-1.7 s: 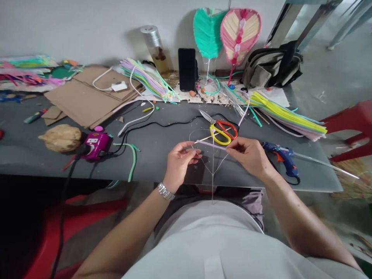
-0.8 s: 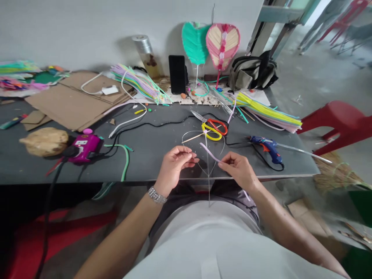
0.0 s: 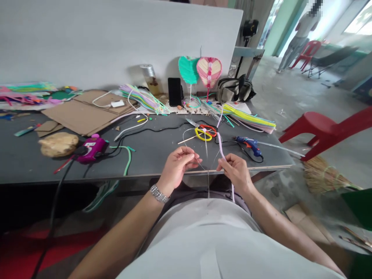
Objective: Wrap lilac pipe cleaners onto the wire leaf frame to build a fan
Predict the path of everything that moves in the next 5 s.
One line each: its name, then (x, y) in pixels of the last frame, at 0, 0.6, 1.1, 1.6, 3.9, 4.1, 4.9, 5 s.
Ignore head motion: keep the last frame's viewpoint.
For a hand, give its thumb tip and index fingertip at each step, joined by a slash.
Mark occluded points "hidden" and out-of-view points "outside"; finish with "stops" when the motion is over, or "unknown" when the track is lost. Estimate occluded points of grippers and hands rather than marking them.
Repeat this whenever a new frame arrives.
wire leaf frame: (207, 153) (205, 149) (203, 146) (203, 146) (172, 118) (173, 116) (172, 139) (172, 137)
lilac pipe cleaner: (224, 160) (216, 151) (214, 148) (217, 143) (201, 143) stops
pink and cream heart-shaped fan: (209, 71) (209, 71) (209, 71) (209, 71) (205, 65) (202, 70) (173, 126) (174, 123)
left hand: (197, 155)/(192, 154) (199, 154)/(194, 153) (198, 154)/(192, 153) (193, 150)/(191, 149) (183, 120)/(182, 124) (183, 119)/(182, 122) (189, 149)/(188, 146) (190, 148)/(189, 145)
right hand: (217, 158)/(220, 165) (211, 155)/(214, 155) (211, 155)/(213, 155) (214, 149)/(214, 148) (205, 86)/(208, 86) unknown

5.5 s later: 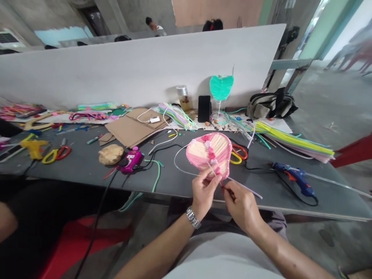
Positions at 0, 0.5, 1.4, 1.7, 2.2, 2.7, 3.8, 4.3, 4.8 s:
wire leaf frame: (205, 159) (217, 153) (213, 156) (217, 158) (218, 160) (223, 159) (215, 168) (217, 172) (220, 176)
pink and cream heart-shaped fan: (210, 153) (206, 155) (212, 156) (217, 158) (217, 160) (221, 159) (210, 171) (214, 173) (217, 176)
left hand: (221, 175)/(219, 166) (218, 175)/(202, 157) (218, 176)/(188, 158) (220, 178)/(215, 167) (221, 180)/(215, 167) (223, 181)/(218, 170) (211, 145)/(213, 142) (211, 156)/(212, 153) (214, 158)/(216, 156)
right hand: (227, 190)/(224, 195) (226, 187)/(229, 195) (221, 188)/(226, 195) (221, 192)/(224, 195) (220, 195)/(224, 197) (218, 194)/(226, 200) (221, 201)/(228, 207) (225, 202)/(234, 210) (227, 206)/(232, 212)

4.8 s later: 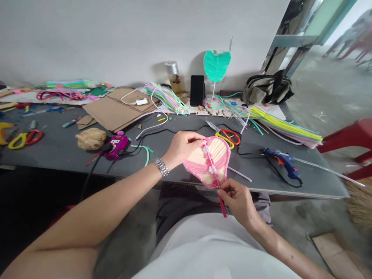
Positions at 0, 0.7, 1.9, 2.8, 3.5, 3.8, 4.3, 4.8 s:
wire leaf frame: (211, 161) (211, 160) (204, 159) (204, 156) (207, 154) stops
pink and cream heart-shaped fan: (208, 160) (208, 159) (203, 158) (202, 154) (205, 152) (207, 152) (207, 153) (204, 154)
left hand: (205, 143)/(208, 141) (207, 142)/(207, 140) (204, 140)/(205, 139) (202, 134)/(202, 132) (204, 132)/(206, 131) (200, 132)/(206, 132) (203, 133)/(206, 133) (199, 137)/(199, 138)
right hand: (217, 190)/(222, 195) (218, 189)/(221, 192) (204, 189)/(208, 190) (205, 189)/(209, 192) (207, 182)/(210, 187) (208, 182)/(211, 187) (209, 182)/(213, 186) (216, 182)/(218, 186)

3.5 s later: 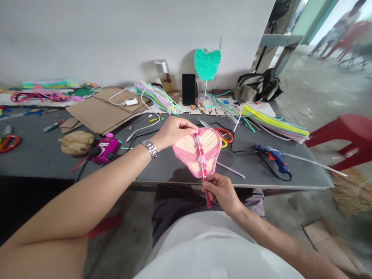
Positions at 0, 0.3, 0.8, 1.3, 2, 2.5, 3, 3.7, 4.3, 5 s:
wire leaf frame: (201, 153) (202, 153) (202, 154) (201, 155) (183, 164) stops
pink and cream heart-shaped fan: (198, 151) (200, 151) (200, 153) (198, 153) (181, 164) stops
left hand: (197, 132)/(198, 131) (192, 131)/(198, 131) (196, 132)/(198, 132) (192, 136)/(192, 138) (166, 156)/(167, 159) (166, 158)/(167, 159) (167, 160)/(167, 161) (167, 160)/(171, 157) (167, 160)/(172, 153) (174, 149)/(178, 146)
right hand: (201, 181)/(204, 186) (202, 181)/(206, 186) (203, 181)/(207, 185) (210, 180)/(213, 184) (208, 174)/(207, 176) (197, 159)/(195, 161) (196, 156)/(193, 157) stops

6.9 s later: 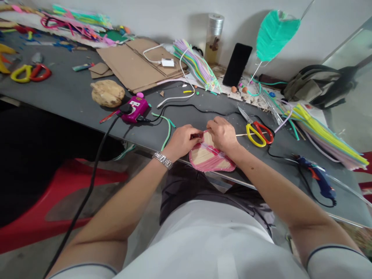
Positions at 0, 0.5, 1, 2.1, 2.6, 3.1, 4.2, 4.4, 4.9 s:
left hand: (201, 139)/(204, 136) (201, 139)/(206, 135) (201, 139)/(201, 138) stops
right hand: (211, 128)/(208, 130) (210, 130)/(207, 132) (209, 130)/(209, 131) (211, 128)/(208, 129) (212, 129)/(210, 130) (215, 129)/(212, 132) (221, 132)/(215, 133) stops

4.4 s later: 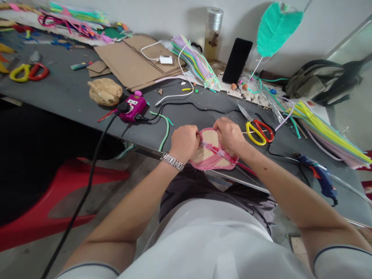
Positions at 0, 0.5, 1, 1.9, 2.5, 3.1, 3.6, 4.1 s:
right hand: (220, 130)/(214, 132) (221, 131)/(216, 132) (225, 134)/(217, 132) (228, 136)/(222, 136) (226, 139)/(223, 139) (228, 143)/(223, 140) (230, 145)/(223, 141) (230, 146)/(226, 148)

